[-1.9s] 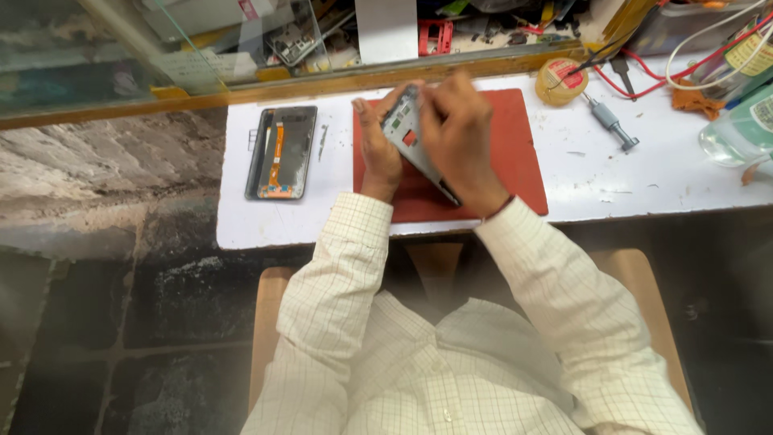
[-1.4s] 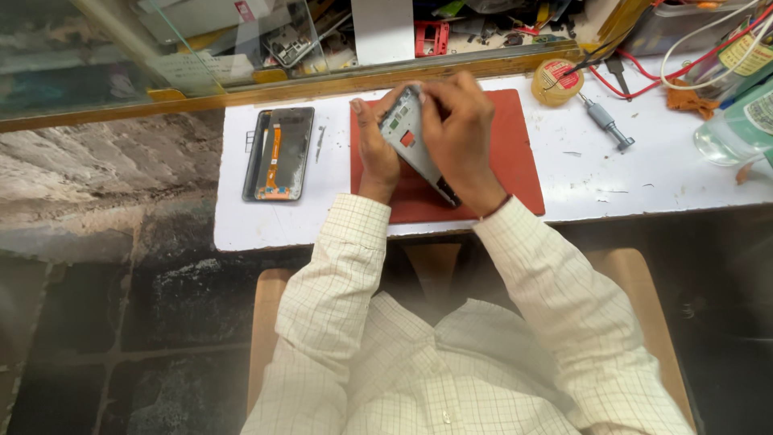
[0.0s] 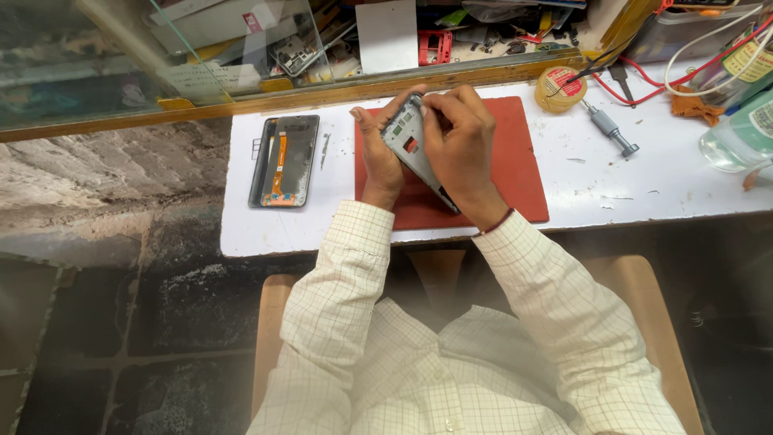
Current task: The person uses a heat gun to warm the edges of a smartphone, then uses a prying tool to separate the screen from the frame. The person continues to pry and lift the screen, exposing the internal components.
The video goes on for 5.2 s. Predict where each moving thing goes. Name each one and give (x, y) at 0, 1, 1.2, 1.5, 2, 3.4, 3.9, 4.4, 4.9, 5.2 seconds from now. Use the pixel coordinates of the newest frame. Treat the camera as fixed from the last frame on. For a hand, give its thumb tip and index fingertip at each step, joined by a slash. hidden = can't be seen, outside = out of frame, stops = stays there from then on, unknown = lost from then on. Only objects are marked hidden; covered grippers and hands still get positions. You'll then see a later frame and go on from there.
silver and black smartphone frame: (423, 155) (434, 149) (435, 155) (439, 164) (493, 130) (459, 148) (463, 143) (458, 160) (458, 159) (469, 152)
small metal prying blade: (417, 103) hidden hidden hidden hidden (433, 155) (423, 156) (493, 122) (499, 120) (409, 161)
left hand: (352, 112)/(420, 90) (355, 105)/(432, 88) (357, 106)/(436, 90) (362, 103)/(437, 112) (435, 136)/(447, 114) (424, 176)/(423, 153) (423, 175)/(426, 160) (423, 177)/(422, 158) (425, 177)/(424, 160) (421, 174)/(423, 168)
right hand: (426, 106)/(426, 100) (457, 183)/(441, 178) (449, 171)/(442, 163) (428, 139)/(423, 135) (548, 102)/(549, 96) (440, 162)/(441, 155) (430, 162)/(431, 156) (494, 127)/(497, 124) (500, 127)/(500, 123) (420, 169)/(420, 162)

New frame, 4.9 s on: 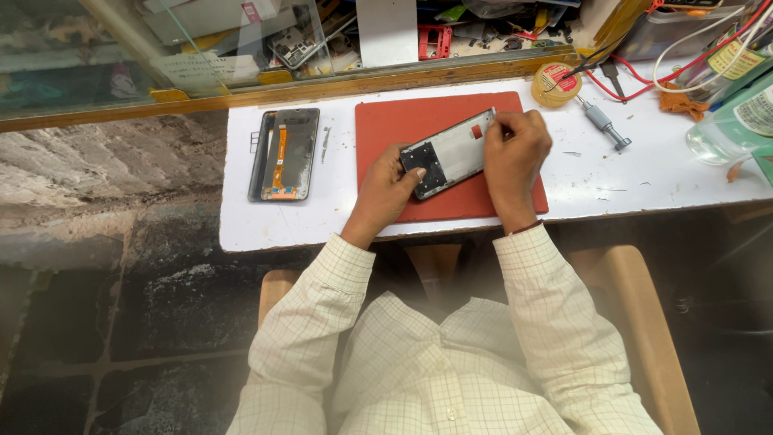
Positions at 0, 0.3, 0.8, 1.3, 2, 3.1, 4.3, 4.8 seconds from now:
small metal prying blade: (493, 115) (408, 153) (491, 116) (438, 141) (420, 145) (493, 116) (485, 117) (466, 123)
right hand: (494, 122)/(494, 118) (418, 161)/(418, 154) (494, 125)/(495, 120) (448, 145)/(448, 141) (428, 149)/(427, 146) (496, 121)/(498, 120) (484, 124)/(485, 122) (467, 131)/(470, 129)

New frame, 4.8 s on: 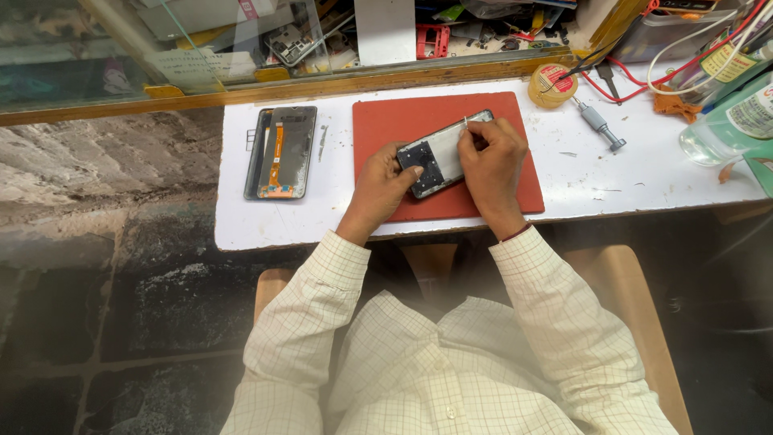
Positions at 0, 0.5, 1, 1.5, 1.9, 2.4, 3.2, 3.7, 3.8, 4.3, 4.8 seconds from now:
silver and black smartphone frame: (449, 152) (460, 143) (461, 141) (455, 154) (458, 136) (424, 137) (436, 124) (423, 128) stops
small metal prying blade: (466, 122) (409, 150) (403, 155) (498, 116) (404, 148) (481, 135) (456, 93) (425, 76) (432, 70) (425, 73) (431, 69)
left hand: (420, 167)/(421, 153) (419, 165)/(422, 159) (414, 170)/(423, 156) (422, 169)/(425, 153) (416, 163)/(422, 151) (384, 110)/(396, 111) (379, 64)/(445, 66) (377, 72)/(433, 70) stops
right hand: (467, 131)/(469, 128) (418, 156)/(419, 149) (413, 162)/(409, 154) (501, 121)/(503, 119) (414, 155)/(414, 150) (486, 140)/(488, 141) (459, 103)/(460, 95) (431, 82)/(432, 75) (435, 77)/(435, 70) (428, 83)/(429, 72) (433, 76)/(434, 70)

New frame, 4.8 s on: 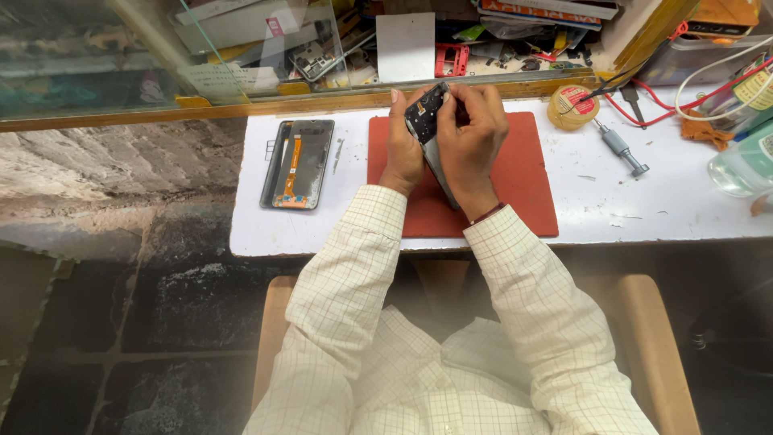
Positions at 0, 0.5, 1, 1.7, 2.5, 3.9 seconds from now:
small metal prying blade: (447, 88) (448, 87) (440, 90) (433, 96) (406, 116) (411, 115)
right hand: (449, 95)/(449, 89) (450, 98)/(451, 82) (444, 99)/(444, 89) (438, 104)/(438, 98) (413, 125)/(414, 115) (416, 121)/(417, 114)

